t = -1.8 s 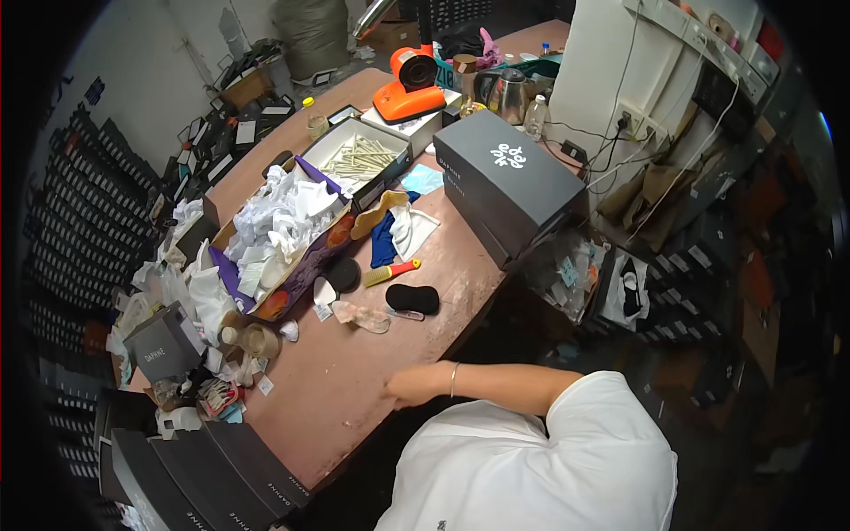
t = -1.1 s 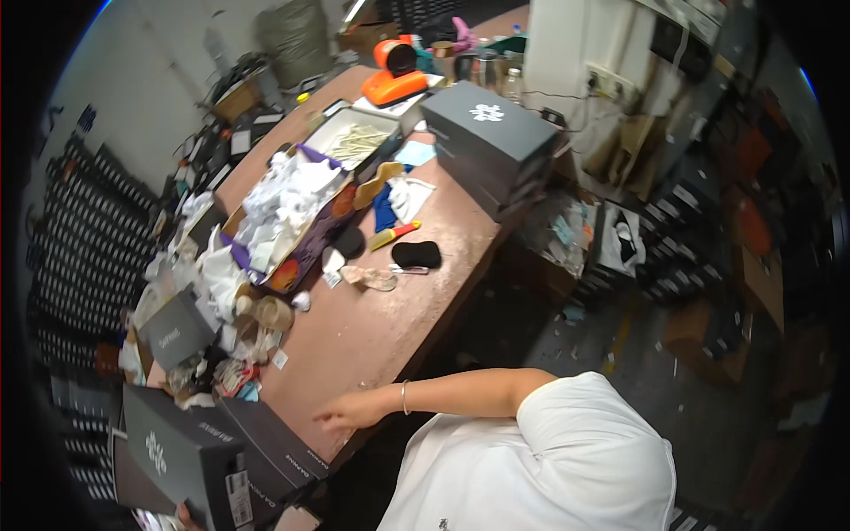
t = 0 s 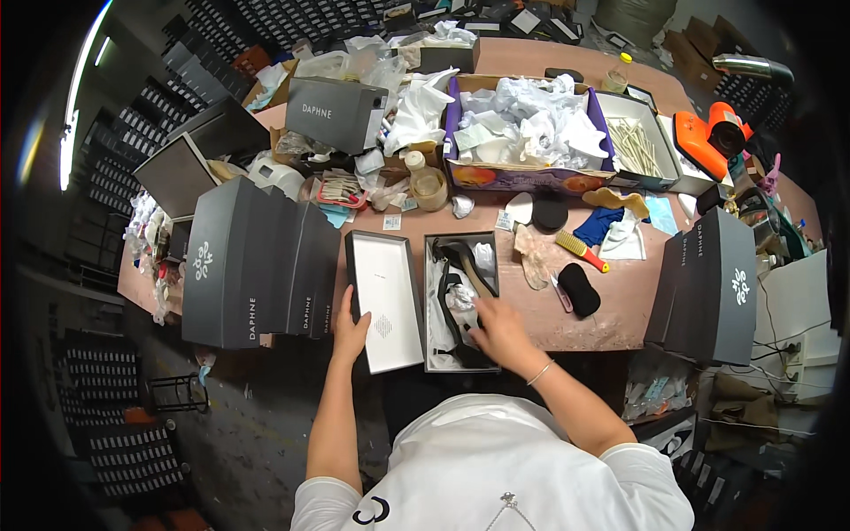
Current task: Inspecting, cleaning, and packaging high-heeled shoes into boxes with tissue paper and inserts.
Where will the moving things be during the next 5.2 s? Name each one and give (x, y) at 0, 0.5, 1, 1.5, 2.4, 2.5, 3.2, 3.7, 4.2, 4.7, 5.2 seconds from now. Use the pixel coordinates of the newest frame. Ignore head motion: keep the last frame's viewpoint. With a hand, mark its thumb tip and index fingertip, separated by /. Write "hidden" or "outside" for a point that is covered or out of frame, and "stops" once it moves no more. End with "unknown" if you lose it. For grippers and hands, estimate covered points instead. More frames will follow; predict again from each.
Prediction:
black high-heeled sandal: (470, 276) (480, 279) (407, 326) (409, 314) (434, 322) (437, 323) (398, 303) (386, 307) (428, 282) (414, 279) (419, 320)
black high-heeled sandal: (454, 325) (454, 325) (454, 325) (454, 325) (454, 325) (454, 325) (430, 299) (445, 282) stops
crumpled white tissue wad: (485, 256) (485, 256) (506, 221) (493, 225) (409, 345) (415, 351) hidden hidden hidden hidden hidden
black oblong sponge: (578, 289) (578, 289) (578, 289) (578, 289) (578, 289) (578, 289) (578, 289) (578, 289) (576, 243) (499, 258) (426, 314)
left hand: (371, 313)/(352, 285) (464, 331)/(465, 322) (412, 318)/(421, 301) (380, 290)/(420, 283) (421, 299)/(450, 302) (425, 303)/(451, 307) (379, 288)/(382, 283) (359, 288)/(382, 276) (403, 272)/(446, 286) (381, 255)/(420, 261) (392, 295)/(428, 299)
right hand: (474, 330)/(477, 299) (492, 276)/(491, 258) (517, 242)/(517, 219) (507, 233)/(497, 213) (432, 373)/(418, 343) (427, 385)/(424, 345) (455, 342)/(459, 320) (511, 326)/(512, 308) (573, 257)/(580, 238) (506, 271)/(508, 245) (425, 334)/(421, 326)

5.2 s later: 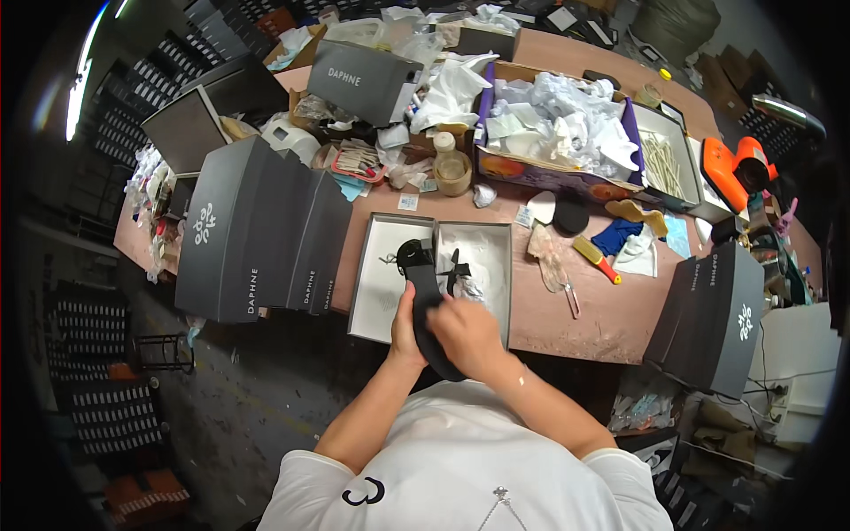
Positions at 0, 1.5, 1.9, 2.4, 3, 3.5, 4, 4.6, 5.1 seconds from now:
black high-heeled sandal: (428, 312) (459, 341) (463, 340) (440, 331) (408, 305) (391, 287) (405, 288) (401, 285) (427, 297)
black oblong sponge: (438, 308) (487, 297) (489, 289) (456, 299) (431, 352) (499, 310) (525, 285) stops
left hand: (403, 283)/(440, 291) (435, 333)/(473, 351) (445, 333)/(475, 357) (419, 318)/(453, 312) (374, 283)/(408, 287) (359, 262)/(387, 261) (369, 258)/(395, 260) (367, 257)/(404, 266) (402, 269)/(438, 281)
right hand: (434, 328)/(431, 320) (503, 325)/(478, 309) (511, 315)/(479, 307) (458, 332)/(441, 308) (441, 373)/(420, 354) (518, 334)/(505, 316) (525, 295)/(532, 277) (578, 273)/(579, 267) (541, 262)/(551, 248)

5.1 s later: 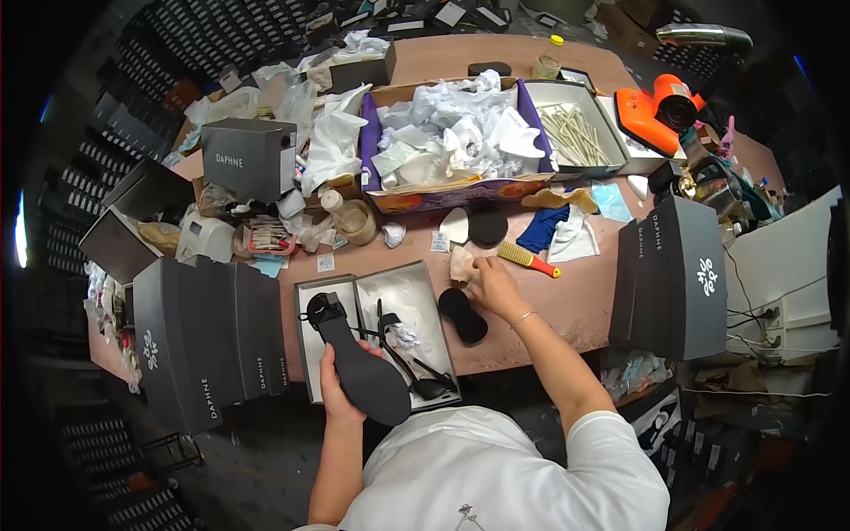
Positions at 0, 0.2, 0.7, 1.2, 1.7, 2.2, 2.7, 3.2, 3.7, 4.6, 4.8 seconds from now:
black high-heeled sandal: (357, 364) (354, 371) (408, 353) (389, 371) (354, 364) (331, 344) (329, 346) (337, 354) (326, 365) (358, 377) (350, 372)
stained beige and yellow cloth: (466, 268) (466, 271) (439, 347) (441, 335) (397, 308) (332, 200) (339, 208) (455, 230) (351, 214) (351, 386) (333, 375)
clear plastic bottle with white cap: (344, 214) (344, 214) (344, 214) (344, 214) (344, 214) (339, 218) (341, 218) (421, 205) (349, 225) (342, 217) (342, 217)
left hand: (326, 345)/(362, 346) (321, 355)/(355, 354) (389, 341)/(419, 329) (355, 347)/(391, 344) (319, 349)/(348, 341) (304, 334)/(339, 329) (299, 334)/(331, 325) (301, 357)/(330, 335) (297, 364)/(326, 339) (332, 375)/(365, 368) (322, 376)/(352, 361)
right hand: (471, 281)/(477, 265) (481, 285)/(485, 272) (433, 358)/(428, 330) (428, 330)/(426, 320) (394, 300)/(392, 293) (337, 209)/(328, 191) (348, 216)/(332, 196) (468, 208)/(465, 204) (351, 209)/(347, 193) (364, 397)/(355, 394) (379, 437)/(372, 436)

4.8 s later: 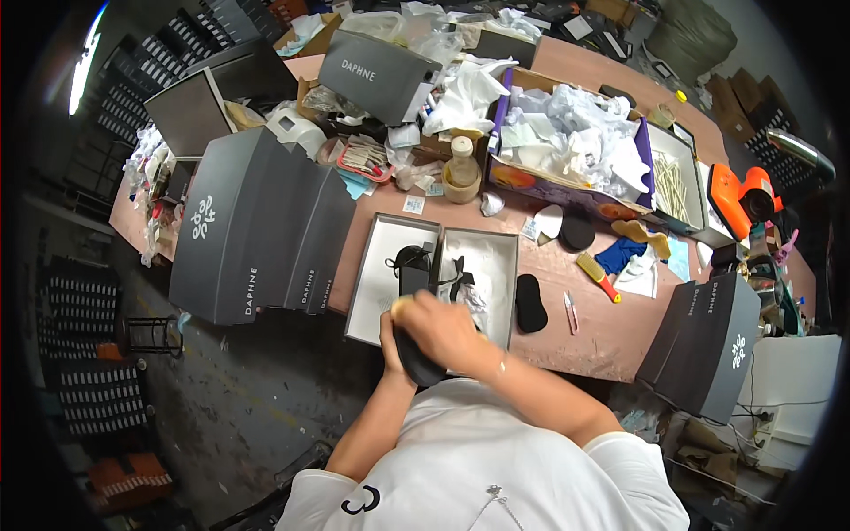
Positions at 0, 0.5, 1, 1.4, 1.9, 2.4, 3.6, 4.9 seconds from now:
black high-heeled sandal: (416, 316) (401, 315) (405, 315) (402, 314) (401, 320) (405, 320) (407, 257) (407, 257)
black high-heeled sandal: (457, 289) (457, 289) (457, 289) (457, 289) (457, 289) (457, 289) (457, 289) (478, 301)
stained beige and yellow cloth: (409, 311) (420, 337) (419, 344) (398, 343) (410, 324) (423, 316) (505, 351) (496, 325)
left hand: (386, 310)/(422, 306) (370, 305)/(407, 299) (376, 302)/(415, 301) (382, 305)/(417, 310) (373, 311)/(412, 311) (370, 308)/(415, 311) (395, 287)/(392, 268) (442, 275)/(473, 272)
right hand: (424, 390)/(417, 386) (422, 348)/(417, 341) (428, 359)/(423, 352) (404, 365)/(398, 357) (414, 342)/(411, 335) (426, 355)/(427, 349) (503, 296)/(493, 302) (495, 297)/(490, 299)

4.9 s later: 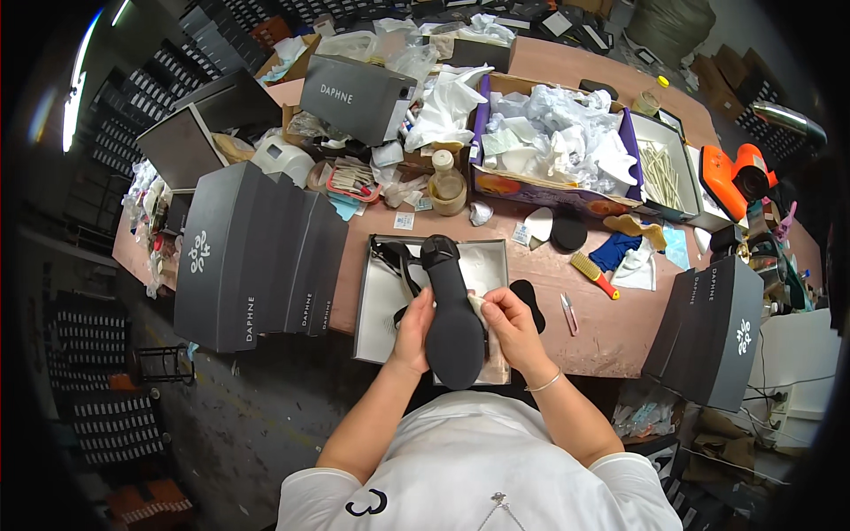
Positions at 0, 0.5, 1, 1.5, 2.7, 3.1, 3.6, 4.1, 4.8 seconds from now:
black high-heeled sandal: (452, 315) (436, 328) (422, 332) (442, 333) (473, 246) (453, 295) (462, 339) (463, 353) (455, 340)
black oblong sponge: (527, 303) (527, 303) (527, 303) (527, 303) (567, 240) (461, 287) (465, 298) (479, 306) (457, 312)
stained beige and yellow cloth: (489, 332) (455, 381) (431, 335) (461, 310) (586, 306) stops
left hand: (428, 287)/(459, 282) (420, 292)/(457, 304) (405, 295)/(438, 305) (421, 305)/(457, 311) (435, 243)/(472, 258) (421, 269)/(458, 273) (437, 318)/(460, 304) (457, 365)/(464, 329) (438, 322)/(454, 309)
right hand: (483, 305)/(479, 307) (459, 400)/(454, 393) (431, 365)/(429, 360) (458, 324)/(465, 318) (568, 239)/(569, 231) (458, 306)/(457, 300) (462, 314)/(467, 302) (514, 339)/(494, 324) (463, 344)/(459, 317)

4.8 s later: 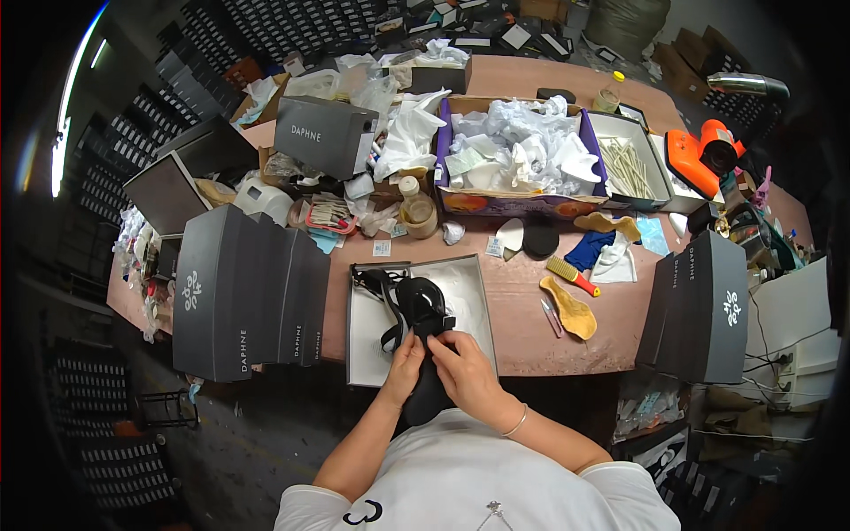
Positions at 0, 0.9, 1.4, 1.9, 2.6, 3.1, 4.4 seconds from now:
black high-heeled sandal: (382, 300) (382, 300) (382, 300) (382, 300) (382, 300) (382, 300) (381, 325)
black high-heeled sandal: (428, 348) (374, 328) (390, 331) (381, 336) (389, 345) (417, 346) (586, 302)
crumpled white tissue wad: (439, 308) (439, 308) (439, 308) (439, 308) (446, 309) (425, 370) hidden
black oblong sponge: (436, 327) (484, 345) (443, 376) (489, 295) (517, 292) (517, 292) (510, 289)
left hand: (419, 338)/(434, 325) (352, 318)/(368, 293) (360, 313)/(393, 302) (360, 318)/(392, 314) (362, 326)/(393, 321) (394, 321)/(427, 323) (357, 297)/(382, 295)
right hand: (444, 355)/(436, 330) (495, 362)/(481, 345) (474, 384)/(453, 373) (497, 303)/(494, 288) (449, 326)/(444, 313) (440, 377)/(423, 359) (526, 305)/(525, 283)

